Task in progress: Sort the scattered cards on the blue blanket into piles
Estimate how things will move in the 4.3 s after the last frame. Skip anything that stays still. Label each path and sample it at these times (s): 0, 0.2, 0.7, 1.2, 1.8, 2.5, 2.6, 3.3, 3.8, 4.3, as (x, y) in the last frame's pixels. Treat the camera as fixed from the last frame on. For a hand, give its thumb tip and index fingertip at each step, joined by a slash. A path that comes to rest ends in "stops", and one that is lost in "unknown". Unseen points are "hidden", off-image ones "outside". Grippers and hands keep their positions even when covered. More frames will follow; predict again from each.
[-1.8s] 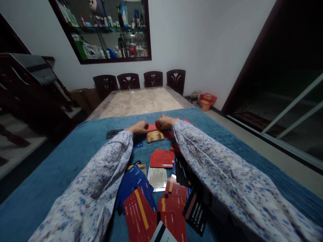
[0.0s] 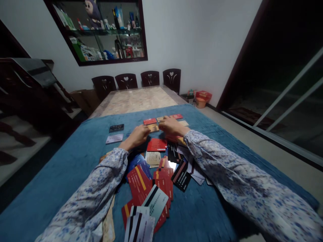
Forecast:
right hand: (160, 128)/(160, 130) (162, 134)/(161, 134) (162, 146)/(161, 140) (161, 153)/(163, 146) (161, 149)/(163, 148) (162, 143)/(164, 145) (162, 143)/(164, 145) (162, 143)/(163, 146) (163, 140)/(159, 138) (164, 144)/(159, 138)

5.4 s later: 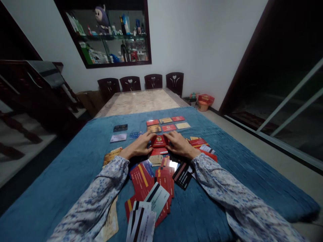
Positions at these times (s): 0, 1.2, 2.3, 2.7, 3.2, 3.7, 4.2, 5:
stack of red cards: (159, 141) (172, 131) (180, 117) (179, 116) stops
left hand: (151, 148)/(157, 137) (165, 138)/(166, 132) (175, 121)/(174, 118) (175, 120)/(174, 117) (174, 122)/(174, 119) (174, 122)/(173, 120) (174, 122)/(173, 120) (168, 122)/(169, 121)
right hand: (166, 146)/(161, 136) (178, 137)/(173, 129) (185, 119)/(183, 118) (184, 119)/(181, 116) (184, 120)/(181, 118) (183, 120)/(180, 119) (183, 120)/(180, 119) (186, 118)/(182, 120)

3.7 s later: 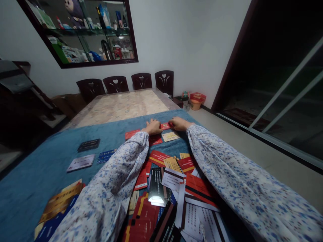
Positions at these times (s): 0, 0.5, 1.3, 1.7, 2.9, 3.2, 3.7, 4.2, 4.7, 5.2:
stack of red cards: (142, 176) (142, 176) (142, 176) (142, 176) (137, 170) (137, 170) (137, 170) (138, 168) (138, 166) (138, 165)
left hand: (162, 131)/(160, 128) (161, 131)/(161, 128) (152, 134)/(155, 132) (144, 143)/(149, 139) (127, 189)/(128, 181) (128, 192)/(126, 185) (127, 190)/(126, 187) (125, 183)/(129, 183) (124, 173)/(131, 171) (122, 171)/(132, 163)
right hand: (172, 127)/(169, 126) (172, 127)/(169, 126) (174, 127)/(171, 128) (171, 131)/(168, 133) (144, 183)/(143, 170) (145, 184)/(145, 174) (144, 184)/(144, 176) (143, 178)/(144, 176) (146, 165)/(143, 164) (147, 162)/(142, 159)

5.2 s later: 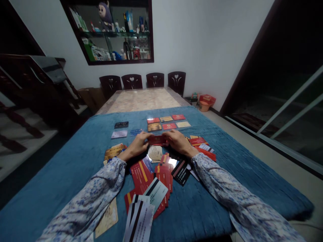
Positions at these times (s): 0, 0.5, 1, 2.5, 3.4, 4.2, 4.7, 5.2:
stack of red cards: (158, 140) (158, 140) (158, 139) (163, 139) (177, 126) (180, 117) stops
left hand: (148, 141)/(155, 137) (150, 143)/(156, 136) (149, 143)/(154, 135) (156, 145)/(158, 138) (171, 130)/(171, 127) (176, 120)/(175, 118) stops
right hand: (166, 137)/(162, 136) (165, 140)/(159, 135) (162, 144)/(159, 133) (169, 143)/(166, 136) (184, 130)/(180, 126) (185, 120)/(181, 116) stops

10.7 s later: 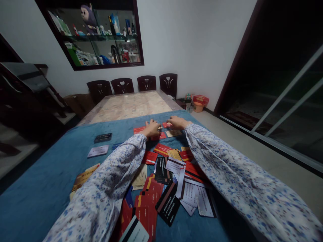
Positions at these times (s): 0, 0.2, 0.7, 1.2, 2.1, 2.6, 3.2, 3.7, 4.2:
red card with gold emblem: (161, 135) (161, 135) (161, 135) (160, 135) (156, 137) (156, 135) (161, 125) (169, 121) (170, 123)
left hand: (159, 133)/(161, 129) (159, 134)/(161, 129) (157, 135)/(159, 130) (155, 136)/(158, 131) (154, 139)/(155, 134) (153, 140)/(153, 139) (160, 131)/(160, 128) (167, 126)/(166, 125) (167, 127)/(167, 127)
right hand: (170, 128)/(166, 124) (169, 128)/(166, 125) (166, 129)/(163, 127) (165, 131)/(159, 128) (159, 136)/(154, 133) (160, 137)/(158, 136) (165, 129)/(162, 125) (170, 125)/(168, 123) (173, 126)/(168, 124)

